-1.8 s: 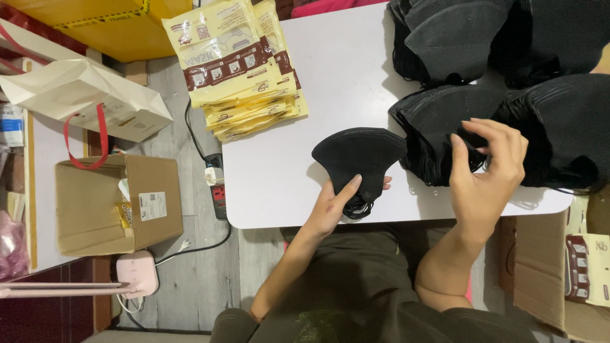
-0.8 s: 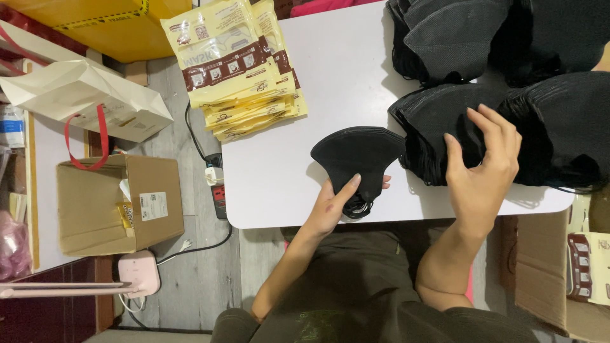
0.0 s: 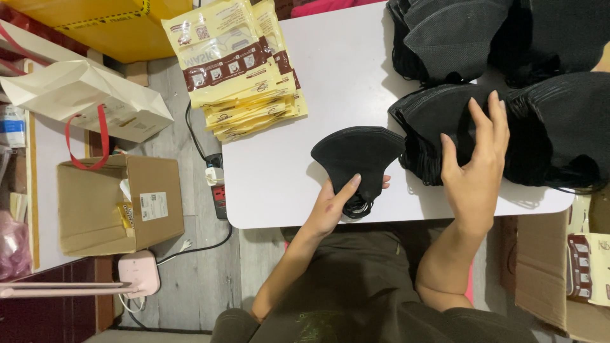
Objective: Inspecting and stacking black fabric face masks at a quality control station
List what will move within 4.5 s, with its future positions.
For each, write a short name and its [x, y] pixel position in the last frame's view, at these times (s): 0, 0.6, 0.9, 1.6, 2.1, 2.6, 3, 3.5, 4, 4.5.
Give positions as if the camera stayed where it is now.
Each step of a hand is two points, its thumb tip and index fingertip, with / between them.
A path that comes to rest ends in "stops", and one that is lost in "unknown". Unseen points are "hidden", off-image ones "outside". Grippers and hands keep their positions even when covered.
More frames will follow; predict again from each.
left hand: [359, 176]/[379, 170] [359, 176]/[379, 170] [361, 177]/[379, 171] [360, 177]/[380, 172] [360, 176]/[378, 170] [360, 176]/[379, 170] [360, 176]/[379, 171] [360, 175]/[378, 169] [359, 173]/[377, 166] [358, 167]/[372, 158]
right hand: [450, 135]/[473, 100] [448, 134]/[480, 100] [448, 135]/[480, 100] [454, 126]/[485, 96] [459, 120]/[480, 95] [457, 120]/[479, 97] [460, 121]/[471, 114] [457, 125]/[483, 113] [466, 124]/[505, 102] [477, 121]/[507, 105]

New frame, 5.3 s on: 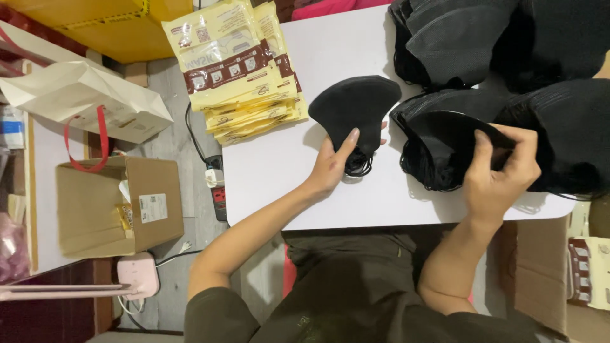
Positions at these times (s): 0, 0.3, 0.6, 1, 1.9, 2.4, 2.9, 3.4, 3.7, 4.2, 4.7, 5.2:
stack of black face masks: [355, 112] [358, 111] [365, 115] [365, 113] [386, 117] [389, 138] [388, 144] [381, 151] [386, 150] [389, 151] [388, 159] [387, 153]
black fabric face mask: [459, 136] [469, 145] [471, 149] [466, 159] [376, 145] [385, 147] [386, 148] [380, 153] [384, 154] hidden hidden hidden
left hand: [358, 130]/[377, 121] [360, 130]/[377, 120] [365, 133]/[385, 125] [364, 131]/[385, 125] [368, 165]/[373, 158] [378, 169]/[385, 168] [367, 169]/[379, 160] [362, 169]/[380, 164] [386, 183]/[399, 171] [385, 181]/[397, 171] [405, 191]/[415, 181] [400, 182]/[405, 178]
right hand: [486, 129]/[492, 133] [509, 135]/[525, 139] [519, 139]/[511, 147] [515, 149]/[506, 138] [410, 151]/[416, 151] [416, 141]/[443, 141] [416, 148]/[450, 120] [411, 151]/[444, 122] [412, 150]/[446, 119] [410, 152]/[446, 121] [414, 152]/[445, 122] [417, 143]/[456, 118]

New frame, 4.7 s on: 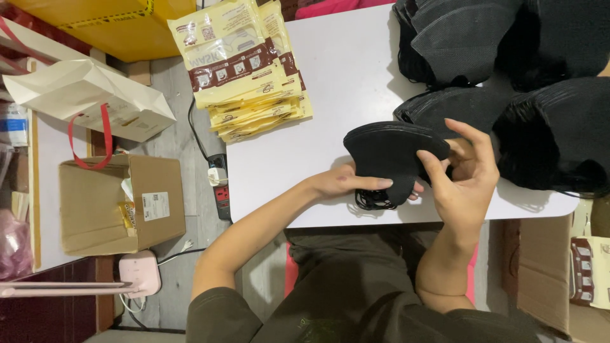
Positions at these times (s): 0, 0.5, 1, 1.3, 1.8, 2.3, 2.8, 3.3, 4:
stack of black face masks: [393, 156] [391, 150] [375, 131] [371, 125] [371, 122] [369, 121] [362, 115] stops
left hand: [410, 188]/[419, 178] [405, 179]/[409, 176] [380, 151]/[406, 159] [376, 142]/[398, 150] [376, 140]/[401, 144] [375, 138]/[399, 143] [368, 133]/[389, 127] stops
right hand: [418, 149]/[450, 119] [422, 140]/[461, 114] [452, 133]/[464, 125] [460, 129]/[467, 123] [457, 130]/[473, 115] [456, 132]/[473, 113] [450, 133]/[476, 109] [450, 133]/[477, 106] [450, 133]/[481, 100]

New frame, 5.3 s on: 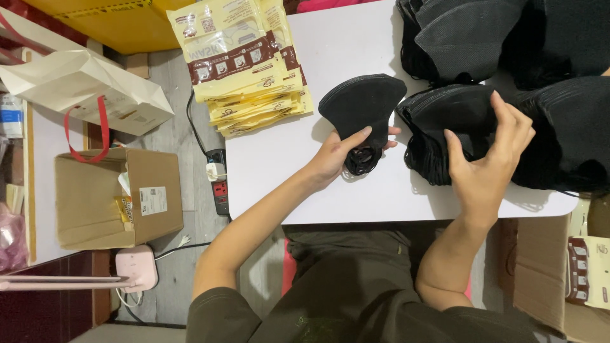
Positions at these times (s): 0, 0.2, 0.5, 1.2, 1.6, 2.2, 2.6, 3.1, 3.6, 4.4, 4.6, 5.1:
stack of black face masks: [362, 112] [362, 112] [362, 113] [363, 112] [363, 113] [363, 112] [362, 112] [362, 112] [362, 112] [366, 114] [366, 114] [375, 115]
black fabric face mask: [456, 115] [456, 115] [457, 117] [454, 133] [451, 132] [448, 132] [452, 132] [459, 137] [451, 146] [402, 168] [383, 183] [376, 162]
left hand: [369, 128]/[389, 123] [370, 129]/[390, 124] [370, 129]/[388, 124] [370, 128]/[389, 123] [371, 130]/[389, 124] [370, 129]/[389, 122] [370, 129]/[389, 124] [369, 129]/[388, 124] [371, 129]/[390, 130] [372, 131]/[392, 136] [375, 132]/[390, 134] [373, 154]/[385, 153]
right hand: [450, 130]/[493, 95] [451, 131]/[490, 97] [461, 128]/[487, 112] [478, 130]/[515, 110] [473, 130]/[472, 127] [471, 128]/[459, 117] [489, 129]/[497, 111] [503, 128]/[495, 134] [490, 133]/[490, 150] [429, 172]/[442, 170] [408, 179]/[416, 176] [404, 157]/[413, 158]

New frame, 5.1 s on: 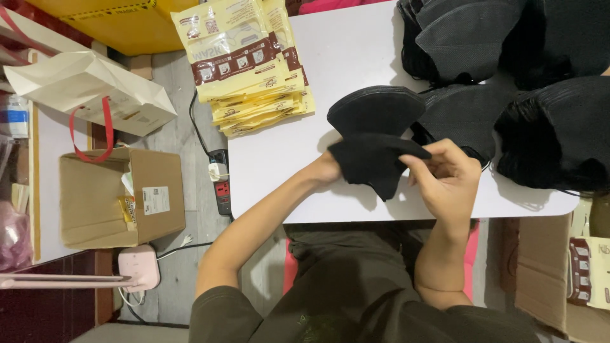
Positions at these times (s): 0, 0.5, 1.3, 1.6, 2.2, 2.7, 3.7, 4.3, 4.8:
stack of black face masks: [376, 114] [382, 137] [381, 140] [383, 143] [386, 169] [361, 166] [356, 174] [352, 178] [345, 170]
black fabric face mask: [376, 161] [378, 148] [377, 147] [378, 149] hidden hidden hidden hidden hidden
left hand: [374, 153]/[386, 153] [376, 169]/[383, 157] [376, 171]/[385, 161] [373, 175]/[381, 165] [370, 182]/[367, 150] [367, 180]/[362, 153] [353, 176]/[353, 167] [349, 187]/[352, 171] [351, 174]/[347, 173]
right hand: [405, 155]/[414, 157] [412, 136]/[424, 146] [413, 131]/[429, 142] [415, 135]/[454, 118] [403, 161]/[434, 132] [351, 183]/[367, 131] [363, 182]/[360, 162] [379, 174]/[383, 161] [365, 175]/[369, 140]

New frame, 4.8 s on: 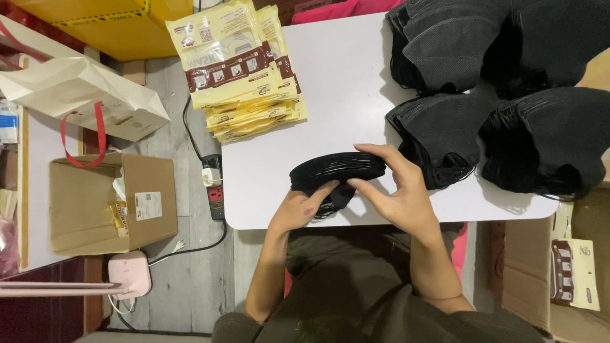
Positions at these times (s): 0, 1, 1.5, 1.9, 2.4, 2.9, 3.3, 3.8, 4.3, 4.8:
stack of black face masks: [336, 175] [345, 170] [349, 174] [352, 168] [349, 167] stops
black fabric face mask: [443, 126] [443, 126] [443, 126] [443, 126] [443, 126] [443, 126] [443, 126] [439, 128] [442, 144] [452, 152]
left hand: [342, 180]/[338, 179] [351, 180]/[364, 169] [354, 187]/[366, 172] [358, 178]/[371, 170] [355, 179]/[364, 170] [356, 178]/[366, 168] [354, 176]/[365, 166] stops
right hand: [355, 180]/[359, 147] [448, 140]/[453, 129] [447, 129]/[454, 115] [438, 130]/[458, 102] [452, 141]/[466, 108] [451, 138]/[460, 100] [452, 137]/[464, 100] [443, 129]/[460, 105] [462, 124]/[471, 127] [493, 136]/[496, 141]

